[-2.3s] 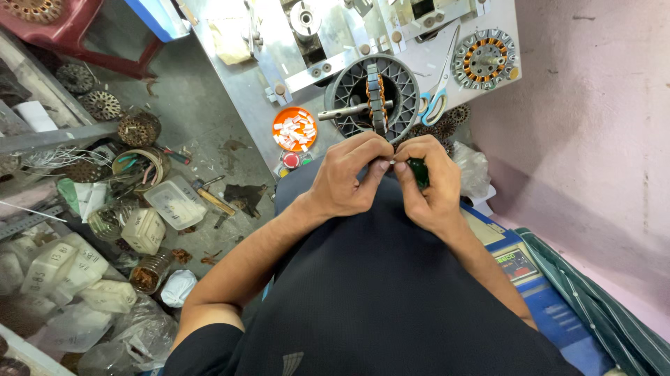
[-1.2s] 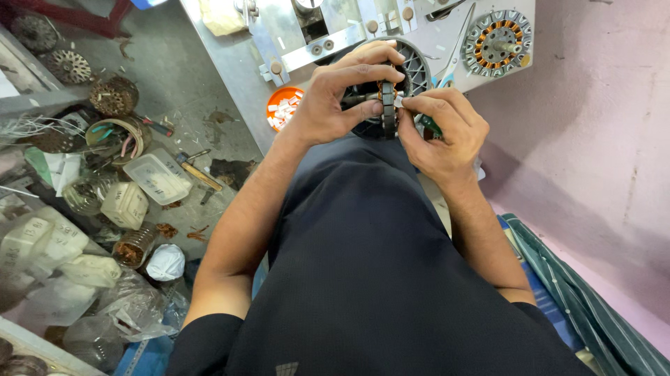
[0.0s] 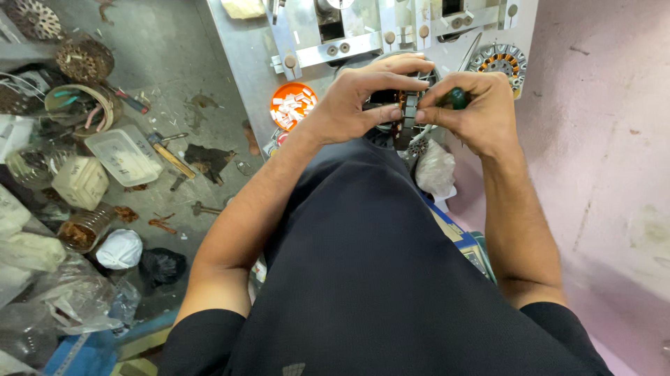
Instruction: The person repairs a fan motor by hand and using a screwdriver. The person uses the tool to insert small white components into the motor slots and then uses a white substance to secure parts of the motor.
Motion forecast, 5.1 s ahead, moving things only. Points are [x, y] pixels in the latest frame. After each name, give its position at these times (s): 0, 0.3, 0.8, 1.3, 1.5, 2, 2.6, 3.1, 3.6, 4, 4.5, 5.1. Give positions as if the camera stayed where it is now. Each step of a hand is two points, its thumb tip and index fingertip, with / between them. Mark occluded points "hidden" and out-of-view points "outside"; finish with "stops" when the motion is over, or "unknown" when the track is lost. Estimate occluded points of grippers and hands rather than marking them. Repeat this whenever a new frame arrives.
green-handled screwdriver: [456, 100] [459, 112] [469, 112] [482, 132] [468, 143] [452, 125] [470, 98] [451, 117] [485, 145] [465, 153] [462, 155] [437, 170]
copper-wound stator with shaft: [410, 109] [411, 109] [418, 100] [424, 97] [426, 103] [418, 104] [411, 98] [412, 100] [412, 106] stops
left hand: [404, 118]/[423, 84] [393, 116]/[424, 86] [418, 149]/[433, 51] [418, 137]/[439, 60] [412, 110]/[437, 66] [403, 113]/[424, 82] [396, 103]/[419, 77] [401, 104]/[424, 72] [299, 111]/[296, 102] [297, 112]/[295, 108] [307, 135]/[305, 125] [335, 129]/[332, 123]
right hand: [417, 114]/[424, 103] [421, 112]/[430, 104] [470, 108]/[495, 68] [459, 129]/[537, 130] [444, 133]/[516, 147] [439, 118]/[473, 135] [450, 98]/[503, 89] [431, 107]/[469, 122] [490, 124]/[513, 119] [466, 134]/[485, 126] [466, 136]/[484, 130] [415, 159]/[415, 144]

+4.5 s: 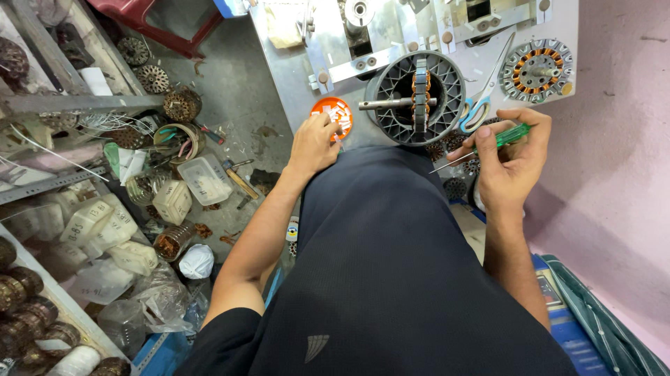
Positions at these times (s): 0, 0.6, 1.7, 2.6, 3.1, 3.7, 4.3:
green-handled screwdriver: [482, 147] [450, 160] [448, 155] [461, 134] [457, 134] [453, 133] [466, 109]
small white slot insert: hidden [361, 128] [414, 141] [428, 110] stops
left hand: [338, 142]/[336, 133] [355, 130]/[351, 125] [408, 146]/[409, 131] [411, 116]/[431, 84] [411, 119]/[423, 89] [410, 117]/[424, 88] [411, 111]/[425, 87]
right hand: [483, 127]/[504, 119] [427, 151]/[425, 136] [422, 143]/[425, 135] [432, 115]/[438, 109] [430, 115]/[436, 109] [427, 114]/[433, 108] [432, 116]/[430, 102]

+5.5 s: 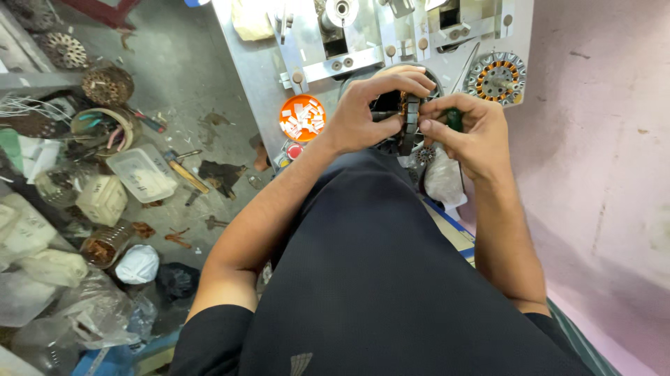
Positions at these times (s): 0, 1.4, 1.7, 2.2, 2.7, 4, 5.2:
green-handled screwdriver: [454, 122] [445, 158] [469, 142] [473, 118] [479, 77] [481, 160] [437, 177]
copper-wound stator with shaft: [410, 115] [418, 112] [421, 109] [421, 105] [420, 101] [420, 111] [420, 111]
left hand: [397, 118]/[420, 92] [409, 116]/[429, 83] [412, 117]/[427, 89] [411, 111]/[433, 83] [409, 107]/[428, 82] [308, 122]/[304, 114] [405, 164]/[411, 157]
right hand: [422, 125]/[426, 110] [427, 140]/[471, 169] [448, 132]/[495, 154] [458, 119]/[505, 118] [452, 82]/[507, 60] [481, 142]/[500, 134] [417, 163]/[421, 161]

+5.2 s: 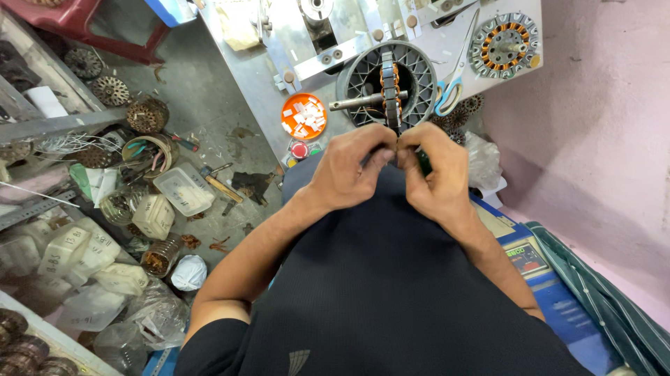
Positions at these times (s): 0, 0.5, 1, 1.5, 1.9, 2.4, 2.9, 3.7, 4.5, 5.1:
green-handled screwdriver: [423, 161] [440, 128] [429, 126] [424, 116] [430, 106] [447, 89] [447, 95] [471, 105] [435, 139] [462, 100]
small white slot insert: [396, 149] [407, 106] [400, 102] hidden hidden hidden hidden hidden hidden hidden
left hand: [388, 151]/[390, 143] [386, 109]/[402, 73] [389, 109]/[397, 81] [383, 103]/[396, 79] [384, 105]/[397, 81] [387, 116]/[399, 80] [384, 110]/[398, 79] [403, 141]/[398, 61] [394, 112]/[404, 79] [386, 105]/[404, 77]
right hand: [401, 148]/[403, 146] [414, 112]/[417, 103] [405, 106]/[408, 98] [403, 105]/[403, 94] [408, 109]/[406, 98] [410, 110]/[411, 96] [411, 105]/[411, 92] [453, 105]/[515, 83] [419, 128]/[458, 153] [443, 100]/[496, 95]

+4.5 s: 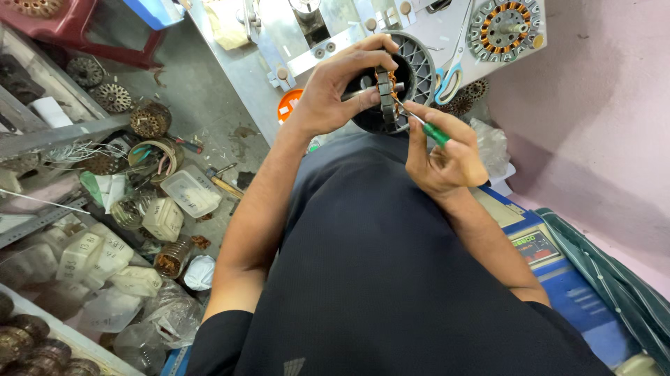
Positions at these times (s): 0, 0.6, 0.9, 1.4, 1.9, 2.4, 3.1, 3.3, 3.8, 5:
green-handled screwdriver: [428, 127] [453, 84] [433, 63] [477, 90] [462, 119] [454, 125] [422, 159] [414, 155] [435, 145] [420, 128]
small white slot insert: hidden hidden hidden hidden hidden [287, 123] [381, 150] [387, 151] [396, 133] [393, 103]
left hand: [385, 101]/[392, 66] [376, 94]/[392, 63] [378, 93]/[390, 62] [359, 94]/[356, 65] [286, 130]/[277, 122] [288, 125]/[283, 118] [375, 151]/[370, 145] [380, 150]/[380, 141] [389, 136]/[387, 124] [381, 113]/[390, 83]
right hand: [411, 117]/[452, 140] [434, 86]/[488, 76] [419, 66]/[461, 46] [457, 83]/[513, 89] [440, 109]/[444, 94] [433, 119]/[432, 101] [388, 150]/[393, 141] [394, 148]/[397, 144] [400, 136]/[406, 125] [395, 107]/[400, 104]

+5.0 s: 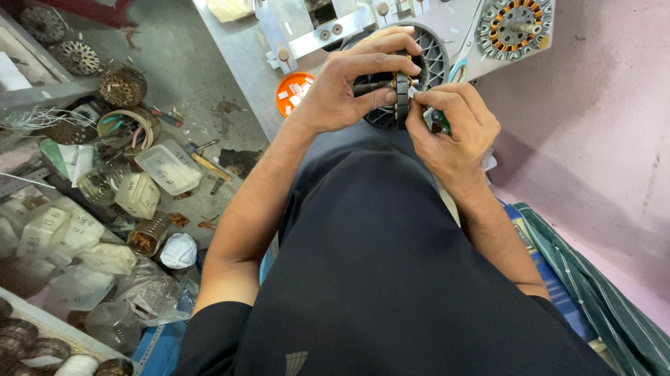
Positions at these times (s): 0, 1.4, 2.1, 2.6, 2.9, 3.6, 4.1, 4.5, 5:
green-handled screwdriver: [439, 121] [449, 77] [434, 85] [482, 77] [473, 108] [448, 90] [476, 67] [454, 69] [563, 88]
copper-wound stator with shaft: [402, 90] [405, 93] [397, 89] [396, 88] [400, 80] [400, 75] [399, 75] [401, 76] [392, 78]
left hand: [398, 101]/[411, 70] [382, 101]/[412, 67] [386, 98]/[401, 64] [412, 133]/[421, 42] [414, 122]/[426, 37] [403, 90]/[424, 51] [402, 76]/[421, 43] [402, 80]/[419, 45] [316, 82]/[311, 71]
right hand: [412, 97]/[421, 94] [414, 96]/[421, 82] [407, 102]/[411, 77] [494, 66]/[530, 47] [451, 103]/[533, 101] [437, 92]/[464, 107] [454, 70]/[513, 55] [436, 70]/[474, 59] [543, 76]/[619, 91]

